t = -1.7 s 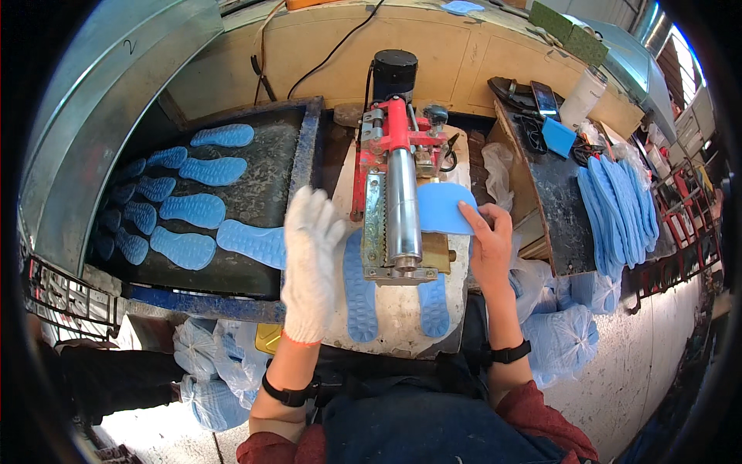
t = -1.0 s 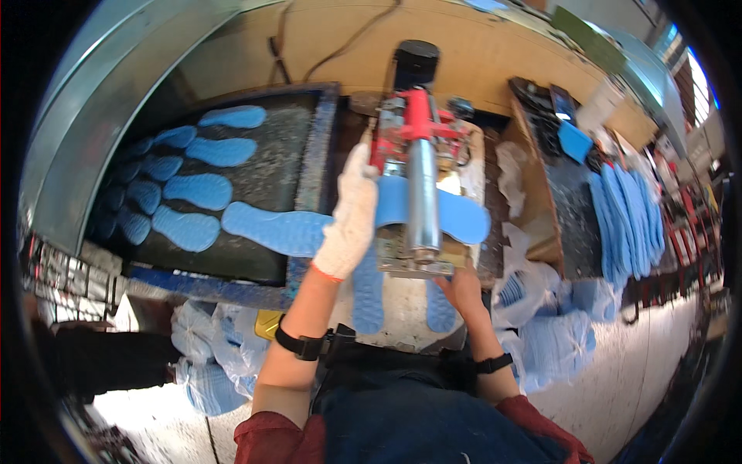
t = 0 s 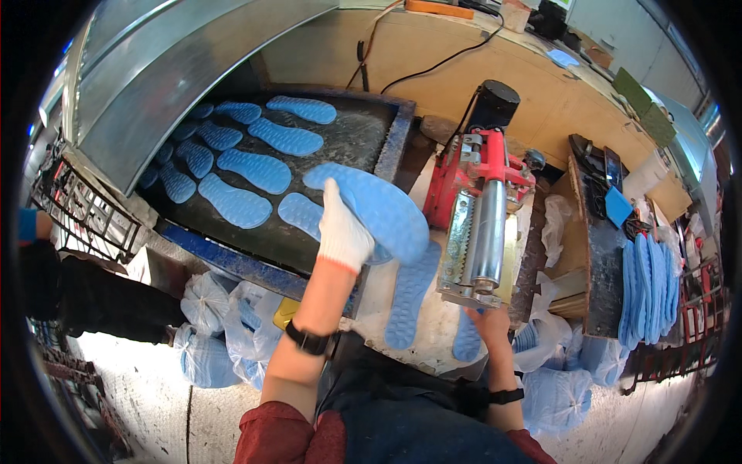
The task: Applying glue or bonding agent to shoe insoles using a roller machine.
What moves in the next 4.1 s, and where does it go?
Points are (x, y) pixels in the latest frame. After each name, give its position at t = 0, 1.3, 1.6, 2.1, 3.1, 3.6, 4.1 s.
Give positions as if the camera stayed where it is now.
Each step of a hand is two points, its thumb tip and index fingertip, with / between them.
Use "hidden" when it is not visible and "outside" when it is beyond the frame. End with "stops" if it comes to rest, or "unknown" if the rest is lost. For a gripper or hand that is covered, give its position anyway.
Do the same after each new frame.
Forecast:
blue insole: (371, 209) (368, 186) stops
blue insole: (468, 332) (518, 247) (495, 241) (479, 236) (387, 174) (370, 149) (356, 143)
blue insole: (412, 296) (412, 296) (412, 296) (412, 296) (458, 325) (456, 327) (463, 323)
left hand: (328, 181)/(357, 179) (404, 245)/(399, 195) (428, 231)/(439, 180) (444, 221)/(442, 186) (347, 139)/(369, 143) (371, 126)/(342, 126) (393, 212)/(403, 167)
right hand: (467, 314)/(485, 290) (538, 279)/(537, 253) (524, 276)/(542, 247) (456, 297)/(463, 284) (483, 299)/(479, 294) (476, 305)/(479, 298) (476, 300)/(481, 292)

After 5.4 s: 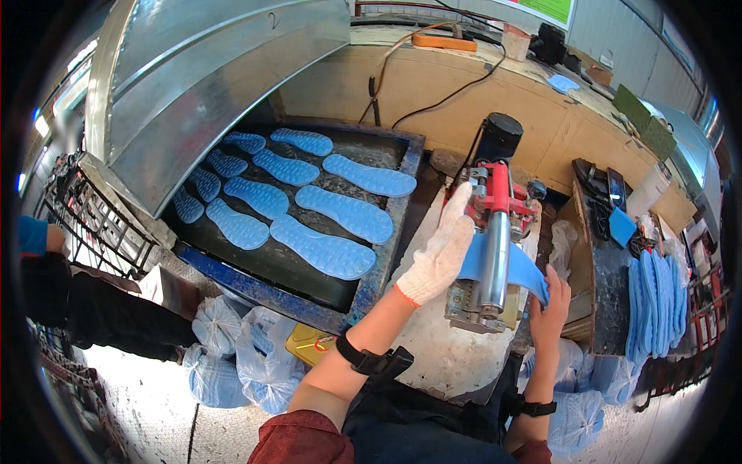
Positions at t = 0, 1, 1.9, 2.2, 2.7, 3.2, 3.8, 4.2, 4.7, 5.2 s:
blue insole: (501, 262) (407, 331) (374, 150) (369, 149) (369, 149) (369, 149) (369, 149) hidden hidden hidden
left hand: (463, 223)/(460, 190) (391, 284)/(421, 290) (365, 125)/(368, 137) (408, 187)/(406, 179) (432, 343)/(428, 327) (439, 318)/(432, 294) (422, 312)/(424, 287) (417, 307)/(419, 285) (406, 302)/(408, 280) (399, 300)/(398, 277)
right hand: (538, 299)/(549, 269) (469, 319)/(478, 308) (473, 338)/(474, 328) (476, 318)/(476, 309) (473, 312)/(476, 306) (473, 316)/(476, 308) (514, 361)/(518, 350) (498, 432)/(497, 430) (489, 412)/(490, 408) (491, 407)/(491, 405)

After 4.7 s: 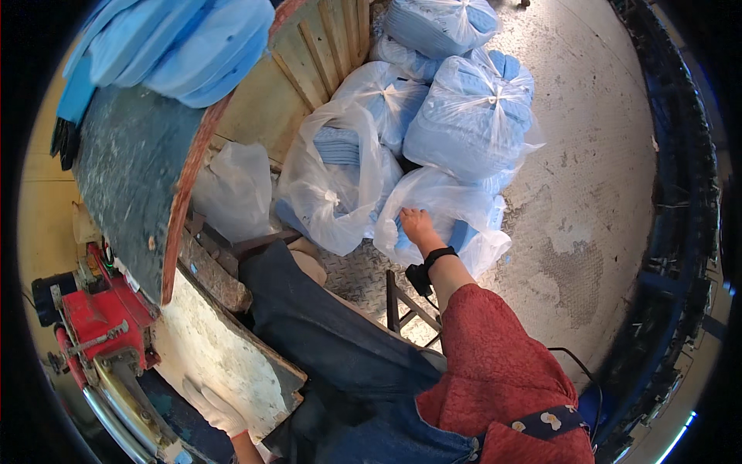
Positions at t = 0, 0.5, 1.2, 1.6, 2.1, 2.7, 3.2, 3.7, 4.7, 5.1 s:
stack of blue insoles: (406, 232) (406, 232) (406, 232) (406, 232) (412, 231) (406, 230) (420, 220) (478, 246) (230, 441) (204, 394)
left hand: (202, 387)/(185, 378) (203, 392)/(185, 382) (201, 390)/(184, 380) (200, 392)/(183, 380) (198, 391)/(181, 381) (198, 392)/(183, 382) (201, 387)/(183, 377) (253, 414)/(228, 409) (227, 420)/(200, 407) (191, 398)/(161, 392)
right hand: (405, 221)/(402, 215) (400, 216)/(397, 213) (411, 221)/(401, 212) (413, 223)/(403, 210) (412, 221)/(400, 212) (397, 213)/(393, 211) (423, 228)/(421, 206) (499, 235)/(513, 199) (246, 383)/(242, 370) (467, 220)/(468, 212)

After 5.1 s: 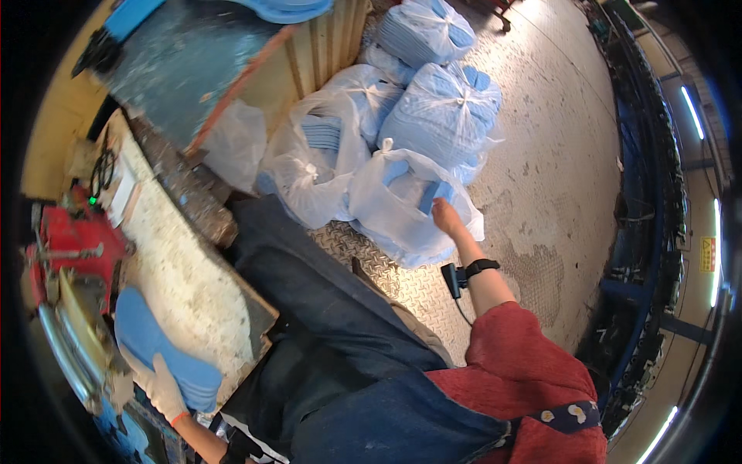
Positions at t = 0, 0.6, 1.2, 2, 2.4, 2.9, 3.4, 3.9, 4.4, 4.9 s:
stack of blue insoles: (165, 350) (153, 376) (153, 379) (154, 380) (152, 386) (154, 377) (154, 375) (154, 376) (154, 378) (158, 368)
stack of blue insoles: (434, 195) (428, 197) (423, 219) (423, 218) (425, 211) (429, 214) (429, 218) (429, 220) (424, 233) (428, 225)
left hand: (151, 356)/(119, 347) (138, 378)/(127, 378) (136, 380)/(124, 378) (138, 380)/(125, 379) (136, 387)/(122, 386) (138, 378)/(123, 375) (138, 376)/(122, 374) (137, 379)/(122, 375) (137, 378)/(121, 378) (137, 372)/(116, 368)
right hand: (432, 207)/(433, 200) (420, 218)/(440, 204) (425, 228)/(442, 220) (423, 228)/(453, 217) (419, 224)/(453, 211) (435, 225)/(451, 218) (434, 228)/(452, 221) (432, 228)/(451, 219) (420, 232)/(448, 221) (432, 227)/(441, 230)

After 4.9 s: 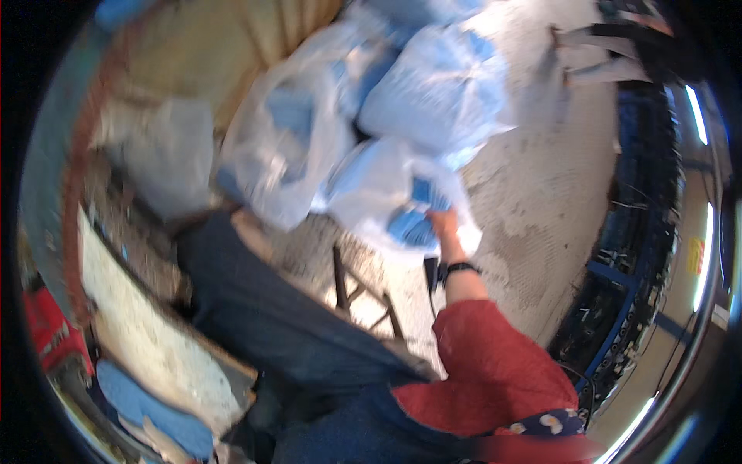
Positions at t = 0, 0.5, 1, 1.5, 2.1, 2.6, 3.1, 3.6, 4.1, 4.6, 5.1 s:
stack of blue insoles: (417, 216) (431, 249) (145, 376) (166, 373) (162, 336) (169, 355) (177, 358) stops
blue insole: hidden hidden hidden hidden hidden hidden hidden (183, 426) (96, 409) (96, 426) (69, 388)
left hand: (136, 417)/(117, 413) (150, 398)/(128, 399) (180, 397)/(151, 351) (152, 384)/(149, 345) (167, 358)/(146, 338) (181, 452)/(174, 437) (156, 455)/(147, 447) (161, 430)/(156, 406) (95, 418)/(77, 394) unknown
right hand: (421, 214)/(430, 215) (436, 284)/(424, 238) (191, 390)/(132, 317) (165, 355)/(157, 308) (187, 309)/(150, 301) (158, 328)/(124, 312) (142, 290)/(137, 274) (163, 369)/(170, 360) (168, 314)/(164, 307) (175, 305)/(165, 297) (158, 292)/(155, 284)

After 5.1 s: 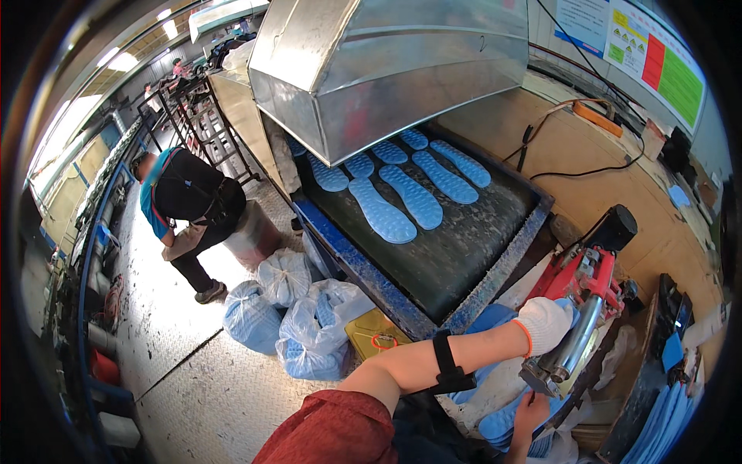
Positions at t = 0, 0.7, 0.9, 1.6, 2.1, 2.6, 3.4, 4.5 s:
blue insole: (566, 311) (503, 354) (489, 363) (582, 402) (580, 353) (561, 351) hidden hidden
blue insole: hidden hidden hidden hidden hidden hidden (458, 363) (530, 382)
left hand: (550, 329)/(560, 306) (504, 345)/(534, 326) (483, 345)/(512, 313) (480, 342)/(488, 299) (478, 339)/(490, 300) (549, 290)/(551, 268) (462, 304)/(482, 316) (434, 252)/(438, 249)
right hand: (530, 394)/(532, 390) (518, 398)/(521, 401) (501, 406)/(504, 394) (558, 433)/(588, 406) (571, 388)/(589, 365) (547, 391)/(552, 386) (473, 358)/(487, 354) (526, 385)/(542, 381)

